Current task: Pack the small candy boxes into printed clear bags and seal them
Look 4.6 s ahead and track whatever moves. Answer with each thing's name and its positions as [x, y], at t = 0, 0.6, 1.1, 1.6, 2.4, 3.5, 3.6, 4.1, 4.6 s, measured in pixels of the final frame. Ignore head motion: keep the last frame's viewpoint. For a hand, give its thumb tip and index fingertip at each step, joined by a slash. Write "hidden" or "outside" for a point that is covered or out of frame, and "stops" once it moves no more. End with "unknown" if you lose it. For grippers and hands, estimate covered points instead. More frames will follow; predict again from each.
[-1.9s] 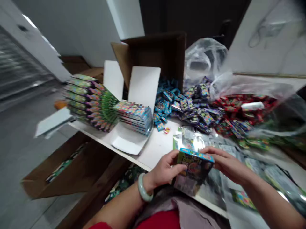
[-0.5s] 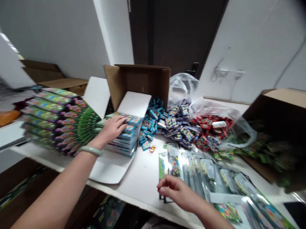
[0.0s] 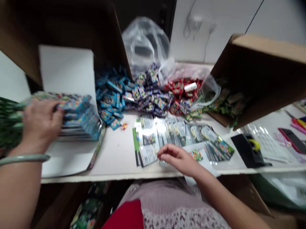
blue-edged printed candy pack: [72, 105] [76, 101] [71, 105] [68, 117] hidden hidden hidden hidden hidden
white-lidded display box of colourful packs: [67, 121] [67, 121] [67, 121] [58, 123] [68, 140] [68, 140] [68, 140] [71, 141] [76, 145]
left hand: [63, 108]/[63, 100] [68, 108]/[62, 101] [63, 113]/[60, 103] [54, 127]/[34, 112] [24, 176]/[13, 171] outside/[7, 160] [1, 170]/[8, 159] [10, 171]/[13, 161] [54, 143]/[59, 139]
right hand: [160, 157]/[159, 156] [153, 153]/[153, 155] [76, 98]/[78, 94] [46, 114]/[57, 115] [60, 170]/[46, 154] [61, 175]/[49, 164] [60, 174]/[47, 164] [59, 183]/[47, 170] [73, 130]/[78, 123]

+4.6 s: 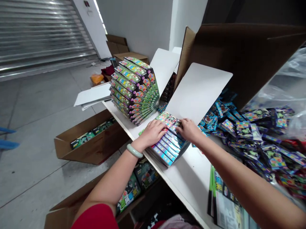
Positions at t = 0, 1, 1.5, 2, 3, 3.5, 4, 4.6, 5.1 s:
white-lidded display box of colourful packs: [168, 137] [170, 138] [168, 137] [168, 135] [168, 137] [171, 135] [181, 137] stops
left hand: [167, 131]/[169, 129] [165, 133]/[165, 131] [165, 132]/[165, 130] [166, 132]/[165, 130] [166, 132]/[165, 129] [164, 126]/[164, 122] unknown
right hand: [177, 127]/[178, 122] [168, 128]/[174, 125] [169, 128]/[174, 125] [168, 125]/[172, 124] [170, 129]/[173, 118] [184, 138]/[182, 126] outside outside unknown

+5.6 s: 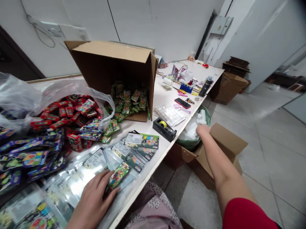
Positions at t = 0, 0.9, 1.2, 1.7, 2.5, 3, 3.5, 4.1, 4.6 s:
sheet of oval stickers: hidden [127, 136] [87, 218] outside outside outside outside outside outside
small green candy box: [119, 176] [109, 184] hidden hidden hidden hidden hidden hidden hidden
left hand: [116, 186]/[113, 173] [96, 183]/[103, 159] [65, 216]/[77, 197] outside [73, 224]/[75, 227] [77, 218]/[79, 222] [77, 214]/[79, 216] [77, 213]/[79, 216] [66, 221]/[71, 220]
right hand: [192, 124]/[195, 122] [141, 156]/[141, 157] [109, 194]/[106, 174] [85, 210]/[89, 199] [90, 212]/[97, 207] [98, 202]/[98, 202] [101, 195]/[95, 201] [100, 195]/[93, 195] [95, 201]/[93, 198]

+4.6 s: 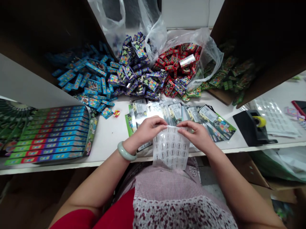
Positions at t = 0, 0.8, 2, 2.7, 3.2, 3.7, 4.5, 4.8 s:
sheet of oval stickers: [171, 148] [172, 149] [172, 148] [174, 150] [175, 150] [176, 152] [174, 151] [172, 144]
left hand: [166, 127]/[167, 128] [167, 127]/[168, 130] [168, 129]/[169, 127] [163, 126]/[163, 129] [165, 127]/[164, 129] [166, 128]/[165, 130] [164, 126]/[162, 131] [157, 122]/[156, 124]
right hand: [179, 130]/[177, 127] [177, 128]/[175, 128] [174, 128]/[173, 129] [175, 127]/[173, 124] [172, 127]/[171, 129] [170, 127]/[170, 128] [166, 128]/[165, 128] [187, 125]/[185, 119]

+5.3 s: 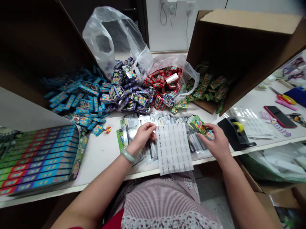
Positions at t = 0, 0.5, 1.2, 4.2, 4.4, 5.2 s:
sheet of oval stickers: [174, 148] [175, 155] stops
small green candy box: [199, 127] [179, 145] stops
printed clear bag with green edge: [133, 137] [133, 137] [115, 150] [80, 134] [66, 170] [98, 175]
left hand: [157, 126]/[155, 129] [138, 134]/[136, 128] [124, 144]/[119, 136] [100, 143]/[113, 139] [91, 150]/[103, 143] [112, 141]/[117, 136]
right hand: [199, 134]/[202, 126] [184, 148]/[182, 144] [125, 174]/[123, 164] unknown

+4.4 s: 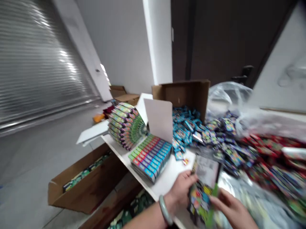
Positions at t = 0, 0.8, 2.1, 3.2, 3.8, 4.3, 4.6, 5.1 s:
printed clear bag with green edge: [204, 190] [223, 221] outside outside outside outside stops
left hand: [199, 177]/[201, 176] [217, 185]/[216, 180] [228, 202]/[225, 199] [228, 218]/[227, 216] [225, 199]/[223, 197] [229, 202]/[225, 197] [229, 201]/[225, 196] [232, 204]/[228, 200]
right hand: [209, 197]/[212, 200] [236, 224]/[234, 216] [249, 219]/[251, 221] outside outside outside outside outside

